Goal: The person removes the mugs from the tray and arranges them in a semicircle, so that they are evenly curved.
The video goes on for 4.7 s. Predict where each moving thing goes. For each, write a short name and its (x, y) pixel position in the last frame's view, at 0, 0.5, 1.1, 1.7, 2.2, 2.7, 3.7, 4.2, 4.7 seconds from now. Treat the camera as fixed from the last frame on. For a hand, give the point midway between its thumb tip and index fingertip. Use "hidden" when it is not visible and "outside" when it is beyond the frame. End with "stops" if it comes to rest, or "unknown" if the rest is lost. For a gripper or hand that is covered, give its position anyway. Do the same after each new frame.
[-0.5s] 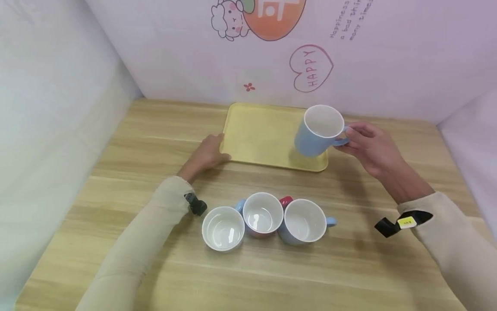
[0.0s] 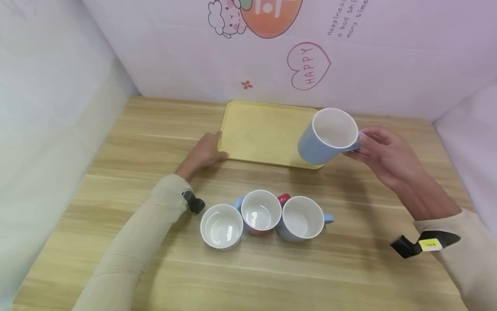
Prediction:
tall light blue mug: (329, 136) (342, 146) (353, 174) (354, 200) (347, 228) (343, 249) (338, 268) (330, 263) (324, 261)
right hand: (362, 137) (378, 148) (392, 176) (394, 197) (386, 220) (379, 238) (373, 255) (363, 253) (357, 251)

